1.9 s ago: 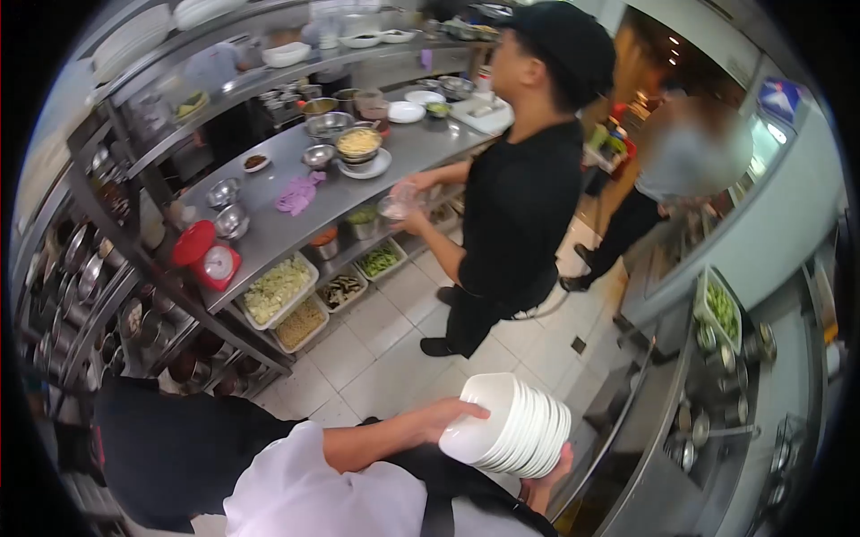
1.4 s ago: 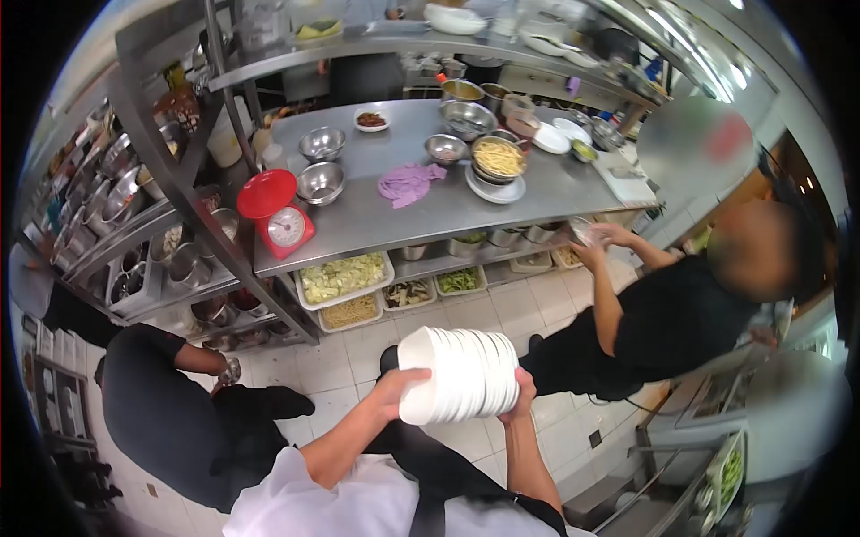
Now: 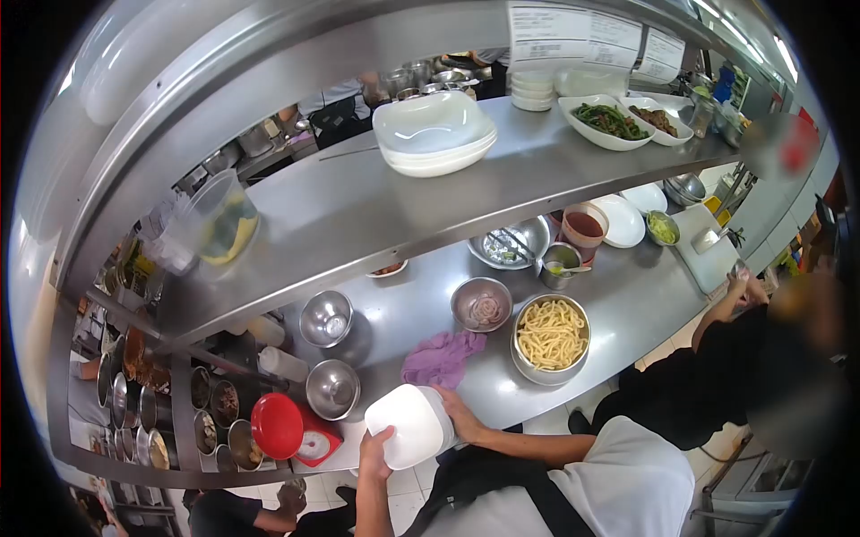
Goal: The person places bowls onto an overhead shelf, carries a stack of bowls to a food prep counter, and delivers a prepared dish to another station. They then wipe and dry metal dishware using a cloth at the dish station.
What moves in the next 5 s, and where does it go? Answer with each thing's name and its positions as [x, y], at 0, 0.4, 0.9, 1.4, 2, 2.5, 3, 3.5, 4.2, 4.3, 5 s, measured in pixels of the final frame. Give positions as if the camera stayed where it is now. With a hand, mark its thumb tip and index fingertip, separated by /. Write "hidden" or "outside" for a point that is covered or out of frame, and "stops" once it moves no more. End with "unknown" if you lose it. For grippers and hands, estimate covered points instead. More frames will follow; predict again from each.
tall stack of white square bowls: [406, 426] [401, 426] [408, 417] [417, 408] [511, 322] [587, 146] [560, 130] [545, 119] [545, 130] stops
stack of white square bowls: [438, 422] hidden hidden hidden [425, 430] [425, 430] [425, 430] [425, 430] [425, 430] [425, 432] [421, 442]
short stack of white square bowls: [434, 133] [434, 133] [434, 133] [434, 133] [434, 133] [434, 133] [434, 133] [424, 132] [418, 339] [424, 387] [410, 424]
left hand: [392, 430]/[390, 417] [382, 436]/[385, 417] [373, 427]/[389, 411] [383, 417]/[383, 393] [434, 355]/[433, 291] [542, 117]/[547, 113] [487, 148]/[472, 106] [394, 189]/[396, 167] [359, 426]/[366, 420] [381, 450]/[388, 444] [387, 444]/[380, 426]
right hand: [444, 405]/[434, 387] [422, 426]/[418, 382] [433, 410]/[423, 385] [452, 391]/[427, 386] [613, 369]/[587, 273] [678, 136]/[645, 128] [623, 128]/[649, 102] [549, 158]/[607, 89] [458, 347]/[426, 297] [457, 385]/[430, 338] [439, 415]/[443, 376]

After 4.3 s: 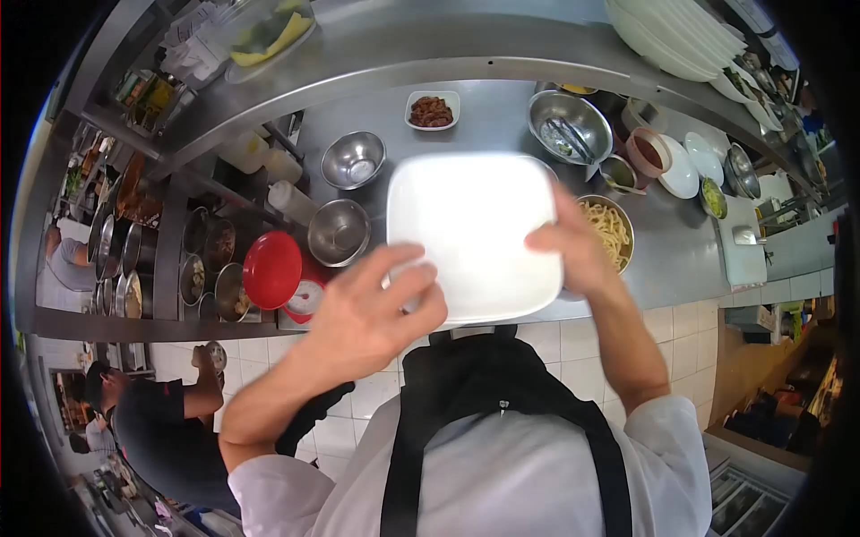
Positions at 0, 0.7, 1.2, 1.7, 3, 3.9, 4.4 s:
stack of white square bowls: [441, 302] [436, 311] [432, 317] [503, 114] outside stops
short stack of white square bowls: [474, 238] [426, 289] [442, 281] [521, 3] outside stops
left hand: [411, 303]/[426, 295] [397, 308]/[392, 285] [402, 287]/[420, 265] outside [438, 417]/[434, 419] outside outside
right hand: [532, 236]/[506, 175] [460, 287]/[476, 245] [480, 302]/[482, 253] [658, 29]/outside [496, 361]/[464, 337] outside outside

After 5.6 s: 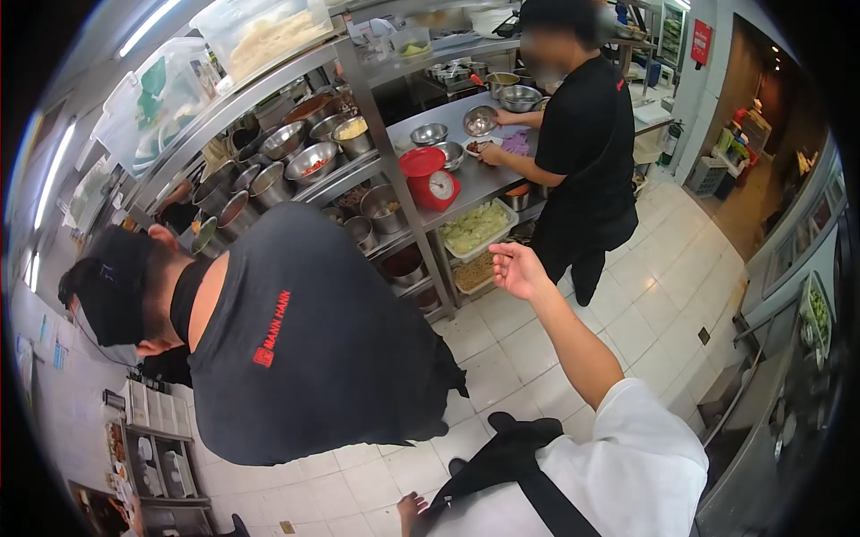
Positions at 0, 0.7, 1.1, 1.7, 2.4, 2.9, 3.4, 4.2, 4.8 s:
white square dish of meat: [481, 148] [481, 148] [481, 148] [481, 148] [481, 148] [636, 378] [615, 448] [542, 460] [464, 481]
left hand: [416, 491]/[419, 490] [458, 469]/[459, 468] [450, 472]/[452, 471] [426, 461]/[428, 457] [409, 467]/[411, 464] [423, 468]/[424, 463] [546, 390]/[565, 398] [494, 484]/[507, 455] [451, 532]/[452, 500]
right hand: [504, 246]/[493, 249] [520, 249]/[515, 254] [560, 414]/[562, 422] [547, 397]/[545, 398] [564, 385]/[561, 383] [626, 402]/[636, 386] [607, 472]/[619, 447] [589, 439]/[567, 434] [508, 457]/[483, 461]

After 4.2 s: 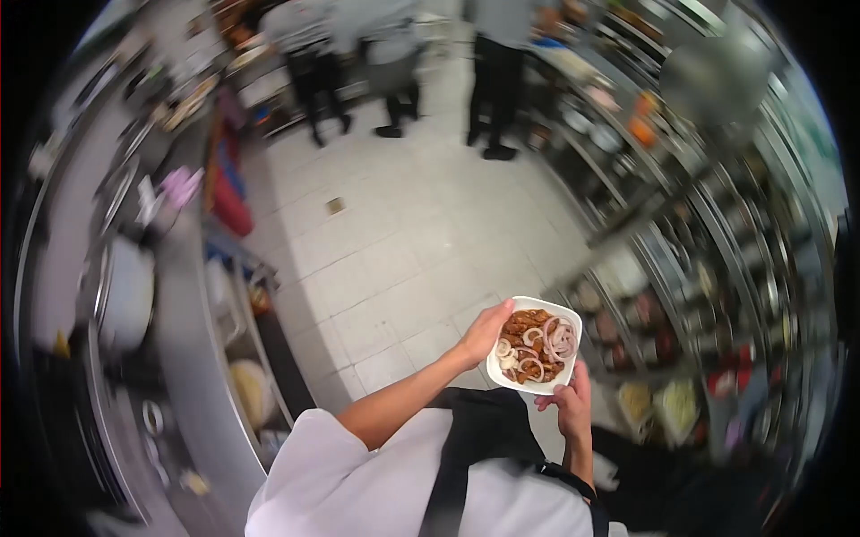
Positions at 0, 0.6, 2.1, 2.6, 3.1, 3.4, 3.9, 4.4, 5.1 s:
white square dish of meat: [535, 345] [490, 282] [203, 130] stops
left hand: [511, 301]/[530, 314] [428, 277]/[458, 278] [292, 313]/[299, 318] [274, 236]/[280, 239] [389, 198]/[388, 204] [459, 185]/[455, 190] [568, 202]/[570, 203] [468, 189]/[462, 195] [495, 125]/[486, 131]
right hand: [559, 387]/[558, 366] [536, 311]/[524, 291] [217, 148]/[220, 152] [432, 195]/[435, 200] [483, 350]/[482, 348] [535, 314]/[528, 317] [587, 262]/[584, 266] [560, 284]/[558, 286] [572, 172]/[570, 177]

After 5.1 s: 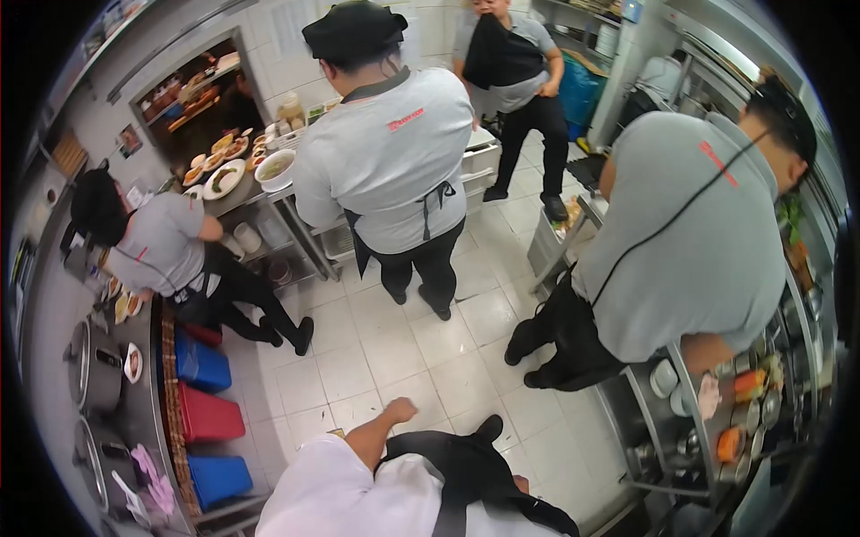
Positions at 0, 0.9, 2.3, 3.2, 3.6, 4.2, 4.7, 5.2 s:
left hand: [417, 412]/[409, 413] [460, 342]/[452, 340] [498, 280]/[498, 285] [540, 233]/[540, 242] [541, 200]/[543, 209] [533, 164]/[533, 171] [536, 144]/[535, 147] [537, 146]/[531, 152]
right hand: [510, 476]/[508, 476] [535, 410]/[528, 412] [539, 232]/[538, 232] [567, 187]/[571, 193] [570, 190]/[564, 195] [545, 192]/[543, 199] [540, 165]/[538, 170] [541, 146]/[537, 158]

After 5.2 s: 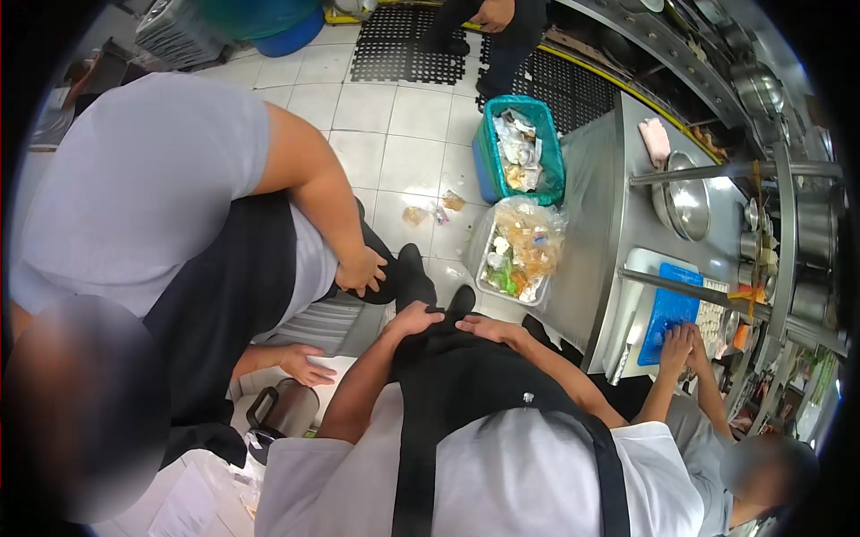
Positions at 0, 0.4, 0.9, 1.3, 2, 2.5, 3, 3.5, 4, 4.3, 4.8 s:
left hand: [443, 316]/[433, 313] [456, 345]/[464, 329] [443, 302]/[436, 298] [432, 214]/[426, 220] [375, 72]/[380, 82] [315, 28]/[318, 39] [253, 27]/[255, 36] [199, 60]/[201, 68] [174, 49]/[177, 56] [153, 76]/[155, 79] [161, 68]/[164, 74]
right hand: [458, 324]/[461, 327] [471, 345]/[471, 346] [453, 305]/[454, 290] [445, 225]/[444, 209] [423, 59]/[429, 74] [374, 26]/[382, 31] outside/[253, 1] outside/[254, 3] outside stops

